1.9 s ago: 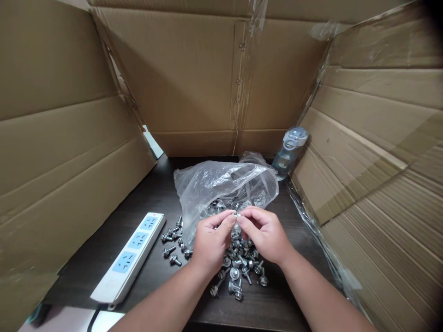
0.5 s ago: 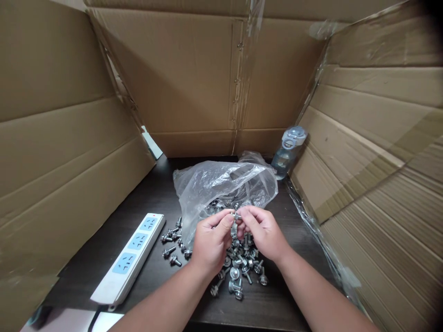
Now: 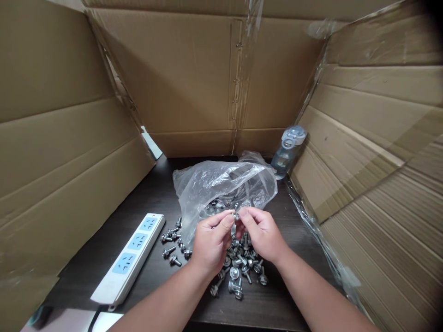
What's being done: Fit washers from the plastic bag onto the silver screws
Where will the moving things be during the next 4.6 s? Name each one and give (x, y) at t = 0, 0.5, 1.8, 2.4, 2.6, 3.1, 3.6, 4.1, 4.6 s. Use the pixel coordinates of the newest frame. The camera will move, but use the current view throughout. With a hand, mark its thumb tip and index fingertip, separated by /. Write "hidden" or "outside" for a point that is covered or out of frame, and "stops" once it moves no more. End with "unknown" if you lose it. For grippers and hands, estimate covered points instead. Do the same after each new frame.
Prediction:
silver screw: (235, 215) (236, 215) (237, 216) (238, 218) (239, 218) (237, 217) (236, 216) (242, 227) hidden
silver washer: (237, 216) (237, 216) (238, 216) (238, 218) (236, 217) (237, 217) (236, 216) (241, 227) hidden
left hand: (236, 216)/(236, 213) (237, 218)/(238, 214) (237, 217)/(237, 213) (237, 218)/(238, 214) (236, 216)/(237, 214) (235, 221)/(236, 216) (235, 221)/(235, 214) (226, 208)/(230, 208) (212, 204)/(226, 201)
right hand: (238, 213)/(237, 224) (238, 216)/(239, 226) (240, 213)/(239, 228) (240, 212)/(238, 225) (236, 222)/(237, 217) (239, 218)/(238, 228) (237, 219)/(236, 224) (242, 231)/(241, 235) (244, 236)/(248, 245)

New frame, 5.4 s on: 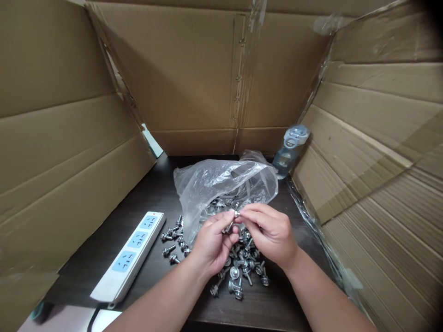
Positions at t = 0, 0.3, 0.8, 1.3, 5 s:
handful of silver screws: (228, 228) (223, 227) (216, 225) (210, 224) hidden
left hand: (233, 211)/(237, 215) (238, 213)/(238, 222) (227, 207)/(225, 213) (206, 205)/(208, 217) (232, 215)/(237, 218)
right hand: (246, 221)/(237, 219) (245, 222)/(237, 224) (225, 205)/(221, 211) (230, 229)/(232, 236) (227, 201)/(229, 199)

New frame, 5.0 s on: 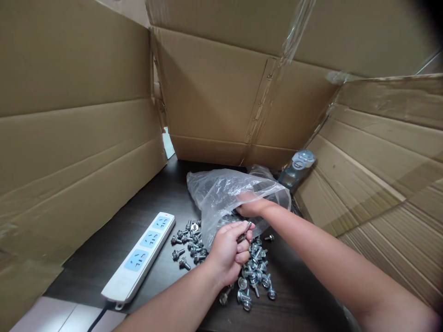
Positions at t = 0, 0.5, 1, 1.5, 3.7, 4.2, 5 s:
silver screw: (246, 229) (242, 217) (243, 219) (244, 216) (252, 218) (254, 224) (254, 227)
left hand: (250, 223)/(254, 227) (248, 218)/(246, 218) (247, 220)/(246, 220) (250, 217)/(245, 221) (254, 220)/(250, 218) (256, 224)/(253, 223) (253, 228)/(258, 225)
right hand: (236, 210)/(237, 208) (241, 206)/(242, 209) (248, 211)/(246, 214) (252, 215)/(247, 209) (241, 209)/(242, 211) (261, 228)/(260, 220) (261, 224)/(256, 239)

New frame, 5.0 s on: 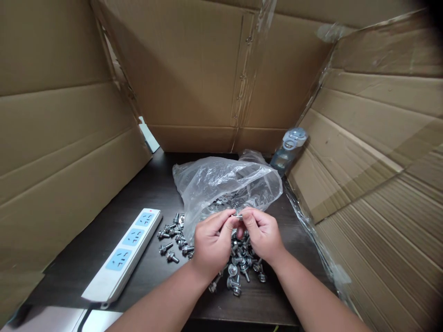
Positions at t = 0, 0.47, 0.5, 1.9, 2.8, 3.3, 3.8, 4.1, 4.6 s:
left hand: (236, 219)/(241, 214) (238, 214)/(238, 211) (237, 213)/(237, 210) (235, 210)/(234, 209) (233, 210)/(233, 208) (233, 209)/(233, 208) (242, 216)/(241, 213) (245, 219)/(240, 211) (240, 217)/(238, 214)
right hand: (244, 213)/(241, 228) (255, 203)/(244, 221) (256, 203)/(242, 217) (241, 221)/(239, 214) (245, 214)/(240, 214) (242, 220)/(241, 210) (245, 208)/(247, 231) (247, 209)/(252, 232) (245, 219)/(243, 220)

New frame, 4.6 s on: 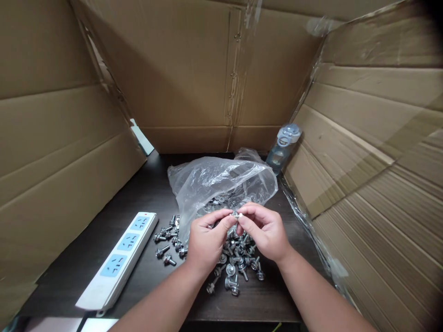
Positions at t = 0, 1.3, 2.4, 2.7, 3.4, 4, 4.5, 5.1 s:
right hand: (240, 219)/(238, 220) (238, 219)/(238, 216) (241, 207)/(245, 230) (238, 217)/(237, 213) (239, 221)/(237, 215) (241, 219)/(238, 217) (242, 216)/(238, 214) (240, 220)/(238, 219)

